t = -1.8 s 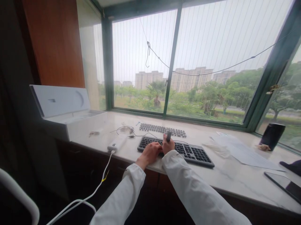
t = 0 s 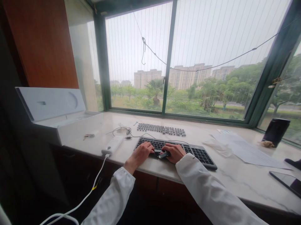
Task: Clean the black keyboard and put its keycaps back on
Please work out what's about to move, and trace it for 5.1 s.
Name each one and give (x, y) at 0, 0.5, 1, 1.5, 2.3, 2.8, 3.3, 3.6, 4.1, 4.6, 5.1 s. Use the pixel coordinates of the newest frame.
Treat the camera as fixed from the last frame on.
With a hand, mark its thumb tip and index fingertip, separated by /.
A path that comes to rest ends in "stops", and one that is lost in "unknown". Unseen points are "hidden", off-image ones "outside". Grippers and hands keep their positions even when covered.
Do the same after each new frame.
grey keycap prying tool: (163, 155) (163, 155) (163, 155) (158, 154) (149, 153) (158, 146) (172, 137) (170, 147) (169, 144) (170, 142) (170, 140)
long black spacebar keycap: (157, 151) (157, 152) (156, 151) (153, 151) (147, 150) (154, 153) (153, 153) (157, 152) (156, 154) (160, 152) (155, 133)
left hand: (153, 153)/(155, 151) (151, 151)/(153, 150) (152, 151)/(153, 151) (151, 154)/(153, 148) (147, 152)/(152, 149) (151, 153)/(151, 148) (148, 148)/(150, 146) (151, 152)/(153, 149) (152, 153)/(153, 153) (157, 150)/(158, 145) (155, 136)/(156, 133)
right hand: (163, 154)/(162, 152) (164, 154)/(162, 152) (165, 155)/(161, 152) (158, 153)/(158, 151) (156, 150)/(154, 150) (162, 147)/(159, 145) (174, 139)/(170, 138) (170, 151)/(166, 147) (169, 146)/(167, 145) unknown

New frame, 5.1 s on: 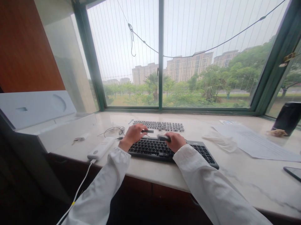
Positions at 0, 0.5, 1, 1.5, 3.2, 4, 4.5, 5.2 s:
grey keycap prying tool: (164, 138) (164, 141) (162, 142) (162, 142) (167, 136) (169, 135) (176, 136) (165, 136)
left hand: (147, 134)/(148, 132) (149, 128)/(149, 126) (149, 129)/(149, 127) (149, 128)/(148, 126) (161, 155)/(161, 155) stops
right hand: (167, 140)/(164, 139) (169, 141)/(167, 141) (168, 142)/(166, 141) (168, 142)/(166, 141) (161, 132)/(162, 142) (162, 131)/(165, 140) (167, 131)/(167, 140) (158, 133)/(159, 143)

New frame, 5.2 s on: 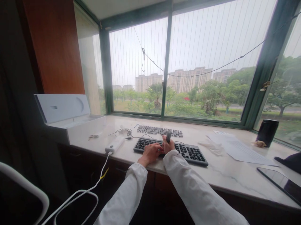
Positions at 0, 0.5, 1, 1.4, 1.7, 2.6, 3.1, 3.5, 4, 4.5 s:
grey keycap prying tool: (168, 137) (161, 151) (178, 152) (177, 145) stops
small black keycap: hidden hidden hidden (163, 150) (159, 137) (159, 134) (160, 134) (162, 134) stops
left hand: (163, 152)/(163, 152) (160, 151)/(160, 151) (163, 148)/(164, 144) (164, 149)/(163, 146) (160, 138)/(159, 136) (159, 133)/(159, 131) (160, 132)/(159, 130) (162, 133)/(161, 131) (162, 133)/(162, 131) (164, 134)/(163, 133)
right hand: (163, 135)/(163, 143) (157, 147)/(158, 153) (176, 148)/(178, 151) (177, 141)/(179, 144) stops

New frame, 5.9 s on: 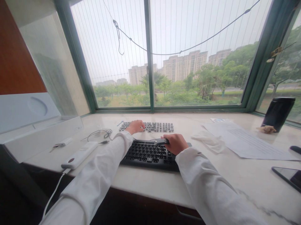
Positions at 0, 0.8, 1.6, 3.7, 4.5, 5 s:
grey keycap prying tool: (162, 141) (163, 141) hidden (146, 143) (157, 164) (157, 170)
left hand: (144, 129)/(144, 126) (148, 129)/(148, 127) (150, 162)/(150, 159) (145, 161)/(148, 158) (145, 157)/(145, 153) (149, 162)/(149, 158)

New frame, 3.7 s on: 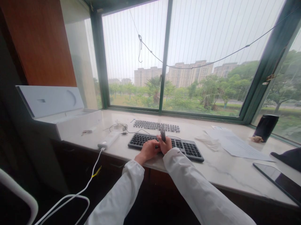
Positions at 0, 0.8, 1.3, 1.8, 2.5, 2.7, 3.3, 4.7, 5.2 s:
grey keycap prying tool: (163, 136) (168, 152) (170, 154) (174, 153) (175, 152) (176, 149) (178, 144) stops
small black keycap: hidden hidden (164, 147) (165, 146) (165, 145) (159, 139) (157, 129) (157, 129) hidden
left hand: (160, 149)/(162, 147) (161, 145)/(161, 143) (165, 149)/(164, 147) (165, 147)/(165, 145) (163, 146)/(163, 144) (160, 139)/(159, 137) (156, 129)/(155, 127) (158, 129)/(157, 127) unknown
right hand: (157, 135)/(161, 143) (168, 148)/(171, 150) (168, 150)/(165, 148) (168, 148)/(164, 144) (168, 148)/(166, 143) (171, 145)/(168, 142) (176, 146)/(173, 142) stops

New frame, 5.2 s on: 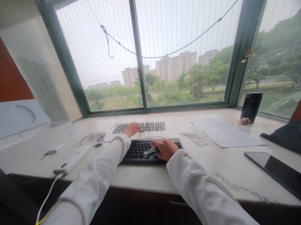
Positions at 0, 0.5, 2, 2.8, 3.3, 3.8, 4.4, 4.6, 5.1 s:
grey keycap prying tool: (151, 152) (151, 150) (147, 133) (140, 137) stops
crumpled white wipe: (195, 136) (195, 136) (195, 136) (195, 136) (195, 136) (188, 138) (178, 142) (169, 148) (173, 152)
right hand: (157, 150)/(153, 146) (157, 147)/(154, 144) (154, 134)/(155, 132) (169, 127)/(172, 127) (191, 136)/(192, 134) unknown

